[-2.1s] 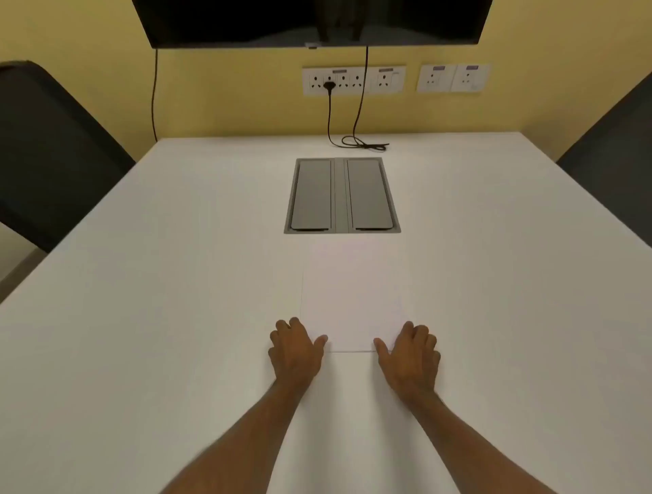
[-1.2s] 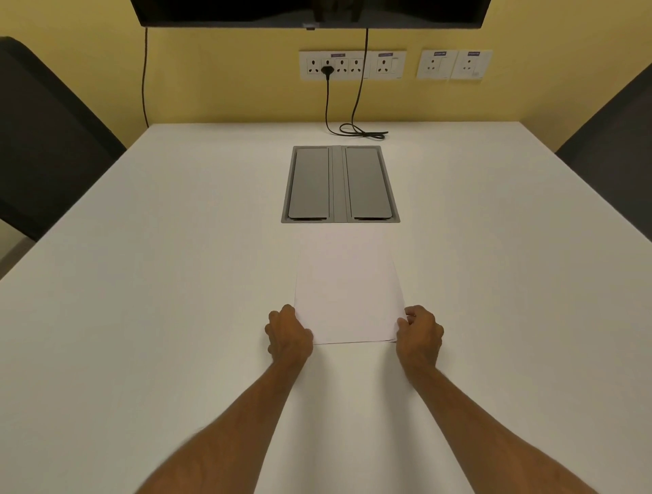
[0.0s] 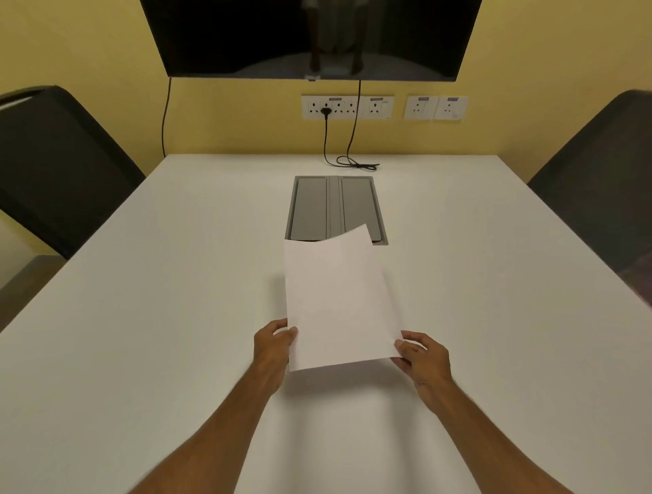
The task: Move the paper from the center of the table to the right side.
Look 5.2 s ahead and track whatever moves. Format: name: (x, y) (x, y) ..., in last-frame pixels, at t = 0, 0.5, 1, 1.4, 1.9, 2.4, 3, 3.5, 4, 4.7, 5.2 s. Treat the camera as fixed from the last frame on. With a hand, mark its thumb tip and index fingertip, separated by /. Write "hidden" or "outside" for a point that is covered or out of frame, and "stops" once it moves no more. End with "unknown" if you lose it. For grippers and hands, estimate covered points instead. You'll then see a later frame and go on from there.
white paper sheet: (338, 300) (390, 370) outside outside hidden outside outside outside outside outside (594, 112)
left hand: (294, 333)/(294, 325) (317, 423)/(319, 405) outside outside unknown
right hand: (398, 346)/(400, 338) (470, 419)/(469, 409) outside outside unknown

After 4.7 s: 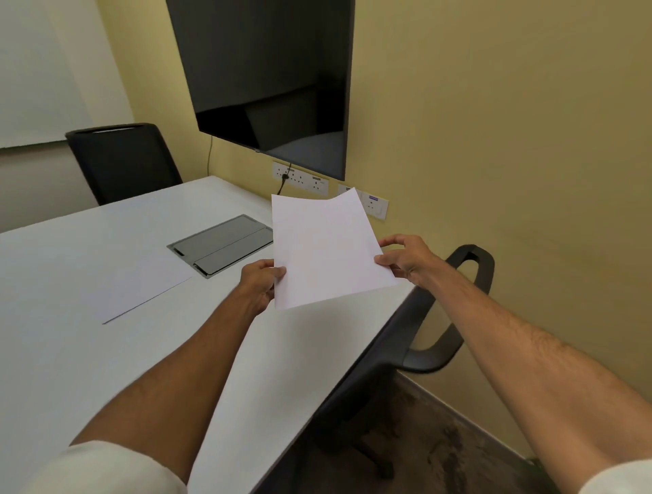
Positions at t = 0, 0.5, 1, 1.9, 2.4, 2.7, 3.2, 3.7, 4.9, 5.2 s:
white paper sheet: (326, 249) (328, 232) (311, 234) (315, 287) (318, 298) (318, 299) (316, 303) (316, 303) (327, 302) (327, 302)
left hand: (286, 273)/(284, 266) (296, 262)/(290, 257) (289, 268)/(282, 265) (303, 318)/(295, 318) (312, 328)/(304, 327) (309, 331)/(293, 326) (310, 334)/(291, 326) (310, 335)/(292, 326) (279, 265)/(249, 264) (247, 276)/(206, 276)
right hand: (376, 263)/(377, 248) (367, 236)/(364, 223) (350, 241)/(347, 230) (346, 291)/(340, 283) (348, 299)/(339, 291) (348, 301)/(337, 291) (349, 304)/(334, 296) (348, 304)/(334, 296) (297, 252)/(296, 248) (253, 264)/(254, 255)

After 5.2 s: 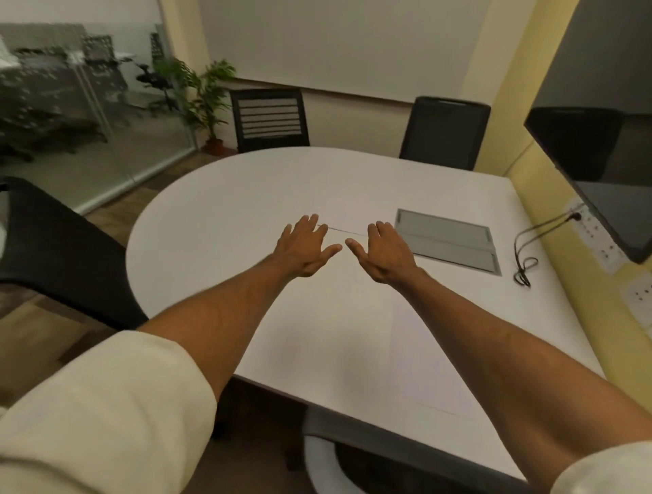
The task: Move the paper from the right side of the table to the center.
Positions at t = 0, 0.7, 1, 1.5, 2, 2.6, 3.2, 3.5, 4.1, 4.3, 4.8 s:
left hand: (337, 241)/(321, 220) (48, 190)/(41, 171) outside outside outside outside (52, 122)/(59, 118) (98, 123)/(110, 119) (163, 127)/(179, 126) (181, 131)/(197, 130) (221, 139)/(236, 139)
right hand: (351, 238)/(374, 237) (68, 182)/(114, 181) outside/(22, 178) outside outside outside (51, 119)/(80, 120) (98, 125)/(123, 128) (162, 130)/(178, 137) (182, 133)/(197, 141) (218, 142)/(228, 151)

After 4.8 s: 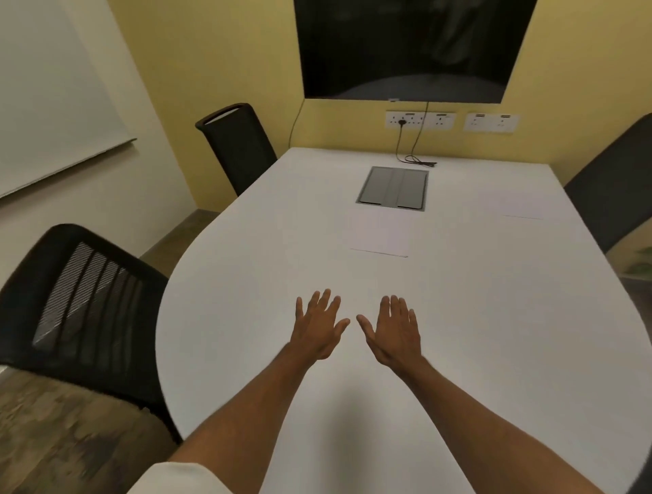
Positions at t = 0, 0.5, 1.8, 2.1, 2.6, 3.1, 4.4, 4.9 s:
white paper sheet: (382, 232) (382, 232) (382, 232) (382, 232) (384, 231) (382, 225) (431, 291) (568, 346)
left hand: (345, 315)/(335, 293) (338, 269)/(335, 253) (368, 250)/(363, 237) (367, 250)/(363, 238) (367, 250)/(363, 238) (358, 231)/(347, 228) (387, 295)/(391, 291) (509, 352)/(504, 343)
right hand: (363, 315)/(388, 297) (353, 265)/(382, 254) (388, 247)/(406, 246) (392, 248)/(409, 245) (405, 247)/(411, 246) (401, 245)/(405, 243) (476, 319)/(480, 317) outside

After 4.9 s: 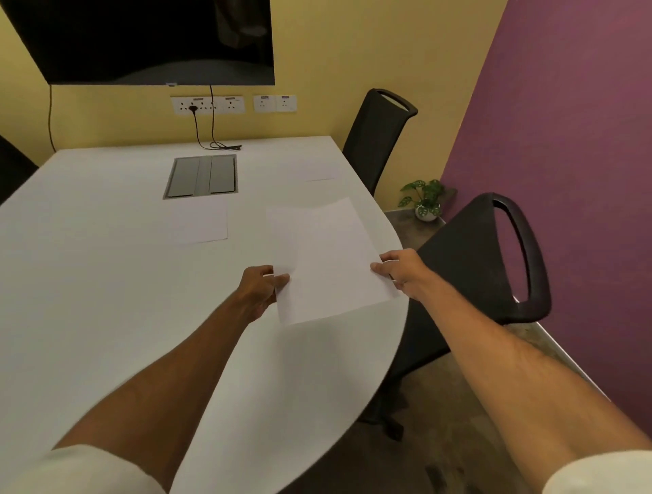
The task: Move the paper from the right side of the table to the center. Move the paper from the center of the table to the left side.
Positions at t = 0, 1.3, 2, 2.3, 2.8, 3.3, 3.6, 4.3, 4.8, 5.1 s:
white paper sheet: (328, 261) (332, 260) (336, 286) (335, 290) (333, 293) (332, 295) (336, 287) stops
left hand: (290, 280)/(290, 276) (331, 285)/(322, 285) (345, 305)/(326, 308) (345, 308)/(316, 309) (341, 309)/(320, 310) (342, 310)/(320, 310) (342, 310)/(316, 309) (330, 280)/(308, 282) (289, 287)/(258, 281) (236, 333)/(202, 323)
right hand: (372, 268)/(375, 263) (366, 242)/(364, 236) (368, 272)/(364, 266) (367, 274)/(364, 269) (366, 275)/(347, 268) (365, 276)/(346, 270) (366, 277)/(346, 268) (343, 253)/(343, 247) (306, 263)/(297, 239) (248, 313)/(245, 276)

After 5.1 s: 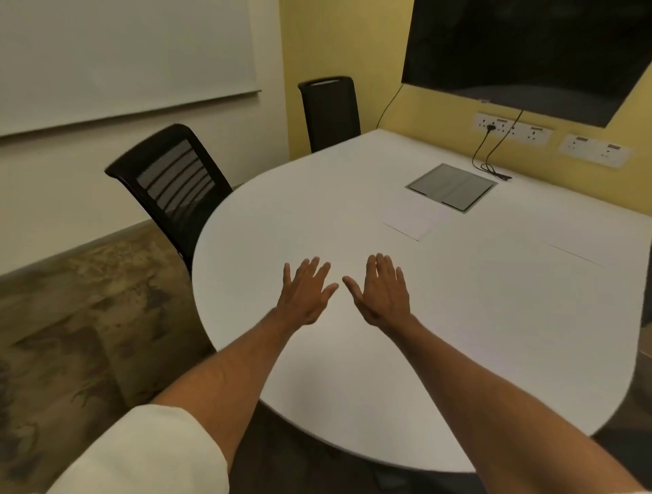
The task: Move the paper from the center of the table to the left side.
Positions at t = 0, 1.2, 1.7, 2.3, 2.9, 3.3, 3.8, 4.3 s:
left hand: (333, 283)/(326, 261) (336, 203)/(339, 189) (339, 189)/(346, 180) (373, 203)/(376, 198) (383, 227)/(385, 220) stops
right hand: (348, 276)/(375, 256) (347, 212)/(373, 208) (352, 195)/(380, 196) (391, 214)/(409, 220) (406, 231)/(419, 240) (417, 234)/(422, 237) (419, 230)/(423, 232) (417, 234)/(419, 238)

